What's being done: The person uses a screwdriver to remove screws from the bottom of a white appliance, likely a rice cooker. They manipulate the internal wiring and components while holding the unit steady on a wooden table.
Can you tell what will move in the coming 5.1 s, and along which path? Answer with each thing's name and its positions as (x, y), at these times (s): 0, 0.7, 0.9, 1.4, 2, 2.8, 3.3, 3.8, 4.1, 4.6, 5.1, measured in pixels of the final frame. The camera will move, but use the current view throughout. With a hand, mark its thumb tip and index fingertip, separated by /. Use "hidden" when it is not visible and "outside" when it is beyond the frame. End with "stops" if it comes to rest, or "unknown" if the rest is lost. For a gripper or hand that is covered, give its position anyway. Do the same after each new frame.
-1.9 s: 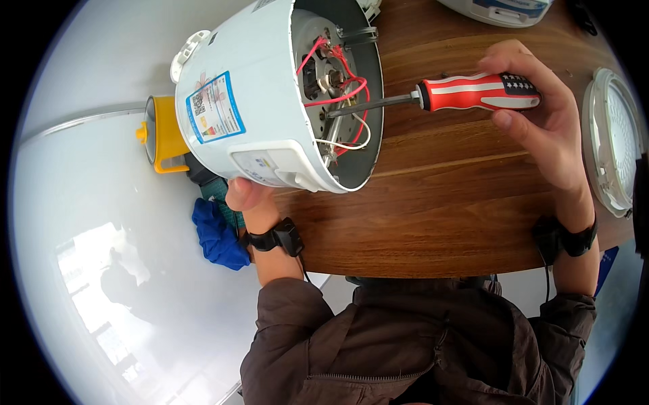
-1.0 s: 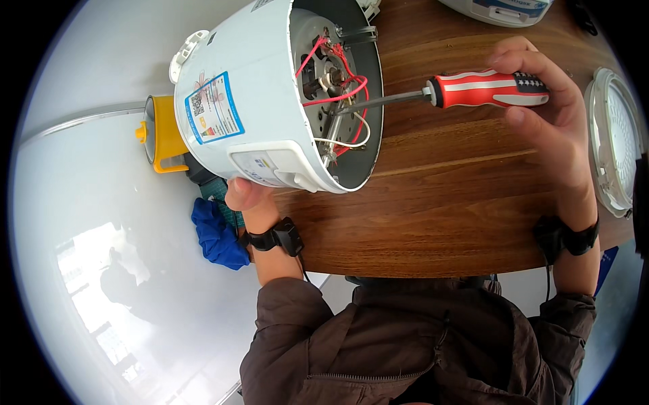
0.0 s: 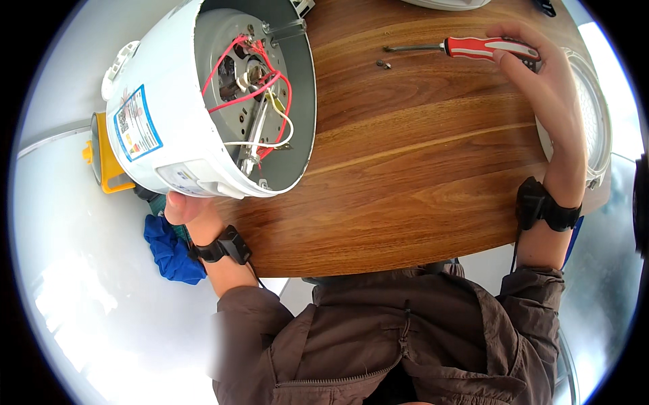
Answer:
white rice cooker body with exposed wiring: (210, 98) (210, 96) (211, 95) (215, 94) (216, 93) hidden hidden (217, 85) (217, 83) (207, 84) (212, 77)
stars-and-stripes screwdriver: (471, 48) (466, 102) (467, 103) (430, 74) (420, 58) (423, 59) (424, 62) (499, 148) (490, 145) (451, 151) (386, 164)
small dark screw: (386, 49) (403, 51) (403, 52) (401, 52) (401, 59) (401, 69) (407, 67) (412, 66) stops
left hand: (161, 205)/(169, 146) (162, 202)/(170, 146) (163, 202)/(172, 148) (166, 194)/(174, 141) (167, 191)/(178, 135) unknown
right hand: (501, 50)/(494, 38) (485, 116)/(482, 97) (479, 116)/(485, 96) (422, 71)/(415, 49) (437, 69)/(416, 43) (417, 62)/(408, 43) (414, 67)/(423, 57) (396, 123)/(393, 115) (390, 139)/(382, 129) (351, 160)/(347, 154) (312, 55)/(320, 26)

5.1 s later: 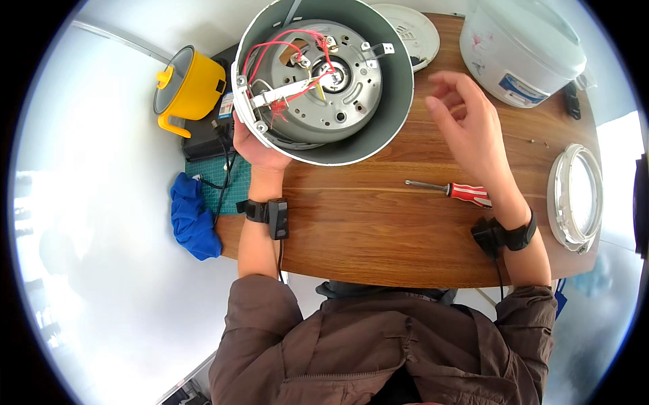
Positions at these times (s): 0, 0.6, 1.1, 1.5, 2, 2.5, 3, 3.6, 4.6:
white rice cooker body with exposed wiring: (322, 79) (328, 88) (327, 88) (330, 87) (332, 95) (338, 93) (348, 99) stops
stars-and-stripes screwdriver: (458, 191) (458, 191) (458, 191) (458, 193) (503, 176) (450, 117) (417, 144) (417, 144) (420, 149)
left hand: (232, 113)/(252, 83) (238, 115)/(255, 91) (238, 115)/(257, 93) (231, 113)/(267, 86) (224, 111)/(261, 86) (233, 99)/(274, 73) (241, 96)/(274, 79) stops
right hand: (427, 103)/(434, 85) (393, 87)/(416, 32) (435, 113)/(443, 69) (472, 204)/(480, 176) (502, 191)/(514, 176) (491, 171)/(517, 136) (461, 183)/(487, 154) (465, 185)/(488, 154) (469, 194)/(497, 163)

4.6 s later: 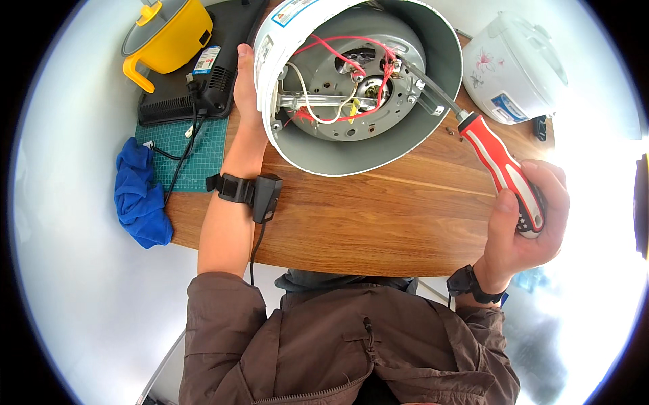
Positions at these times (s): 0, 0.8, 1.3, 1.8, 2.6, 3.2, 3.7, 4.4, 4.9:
white rice cooker body with exposed wiring: (358, 81) (356, 85) (363, 86) (363, 86) (360, 90) (355, 82) (346, 74) (349, 79) (355, 75)
stars-and-stripes screwdriver: (482, 142) (475, 145) (487, 163) (484, 165) (496, 161) (497, 169) (404, 190) (393, 191) (386, 201)
right hand: (501, 185)/(529, 164) (495, 187)/(521, 169) (515, 257)/(542, 189) (491, 218)/(528, 192) (490, 196)/(541, 155) (516, 216)/(532, 190) (408, 231)/(455, 203) (397, 232)/(443, 205) (405, 235)/(442, 213)

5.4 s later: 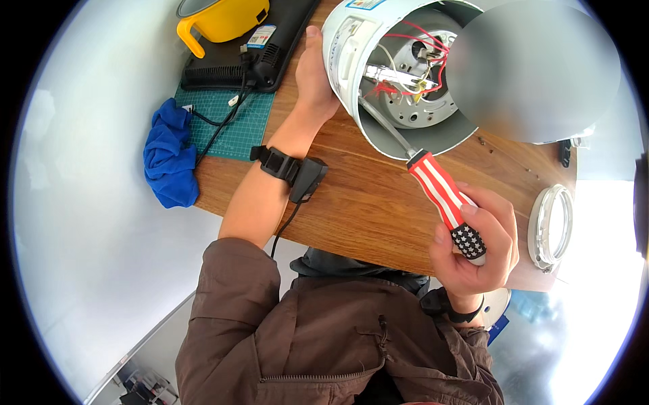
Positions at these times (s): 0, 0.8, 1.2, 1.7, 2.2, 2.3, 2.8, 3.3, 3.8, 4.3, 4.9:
white rice cooker body with exposed wiring: (406, 71) (393, 47) (380, 54) hidden hidden hidden (349, 51) stops
stars-and-stripes screwdriver: (431, 179) (476, 143) (456, 159) (442, 167) (450, 163) (450, 162) (457, 155) (441, 156) (447, 159) (441, 158) (442, 158)
left hand: (311, 30)/(349, 29) (309, 38)/(336, 37) (304, 58)/(320, 39) unknown
right hand: (436, 216)/(469, 204) (511, 151)/(495, 140) (488, 174)/(466, 155) (454, 197)/(463, 169) (484, 180)/(464, 164) (466, 190)/(471, 158) (480, 174)/(473, 150) (470, 179)/(461, 152) (466, 178)/(464, 150) (465, 175)/(457, 156) (457, 179)/(461, 155)

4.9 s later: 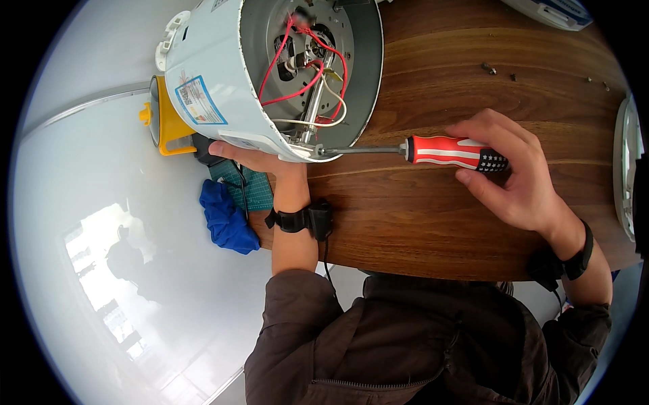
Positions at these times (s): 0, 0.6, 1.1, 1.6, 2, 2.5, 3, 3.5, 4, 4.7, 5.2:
white rice cooker body with exposed wiring: (274, 72) (275, 71) (275, 71) (273, 71) (274, 71) (278, 72) (282, 72) (284, 65) (285, 60) stops
stars-and-stripes screwdriver: (429, 150) (430, 151) (428, 149) (427, 147) (433, 142) (448, 130) (435, 145) (481, 143) stops
left hand: (208, 161)/(217, 102) (211, 147)/(216, 104) (211, 147)/(215, 106) (211, 147)/(217, 101) (209, 148)/(215, 105) (209, 147)/(222, 98) (212, 144)/(226, 97) (215, 140)/(231, 89) stops
right hand: (467, 170)/(456, 134) (471, 171)/(460, 136) (468, 171)/(459, 135) (463, 177)/(458, 131) (474, 160)/(465, 131) (483, 141)/(477, 120) (474, 154)/(462, 133) (370, 146)/(378, 143) (332, 146)/(349, 147) (333, 145)/(349, 145) (339, 138)/(352, 136)

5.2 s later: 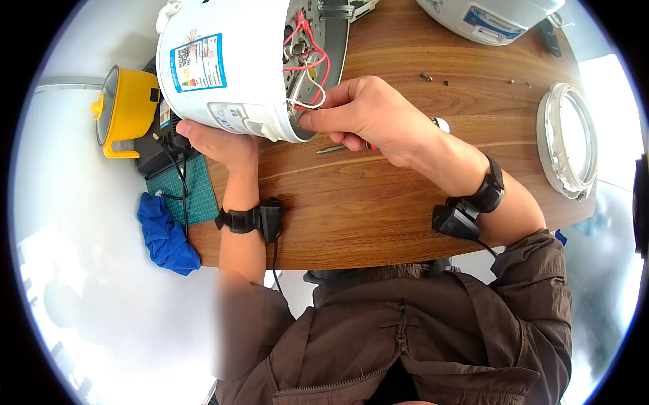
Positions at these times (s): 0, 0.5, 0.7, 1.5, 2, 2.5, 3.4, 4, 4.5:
white rice cooker body with exposed wiring: (251, 62) (250, 59) (250, 60) (261, 71) (253, 83) (237, 82) stops
stars-and-stripes screwdriver: (370, 145) (370, 145) (370, 145) (389, 139) (363, 161) (351, 150) (343, 149) (339, 160) (339, 160)
small silver screw: (301, 119) (404, 79) (430, 72) stops
left hand: (175, 128)/(187, 84) (168, 130)/(186, 88) (168, 131)/(185, 89) (176, 111)/(200, 78) (152, 129)/(179, 78) (163, 129)/(175, 88) stops
right hand: (304, 126)/(312, 129) (448, 54)/(448, 53) (440, 60)/(443, 57) (426, 137)/(418, 116) (416, 161)/(410, 137) (406, 159)/(406, 135) (390, 163)/(391, 135) (387, 186)/(376, 149) (361, 147)/(347, 161)

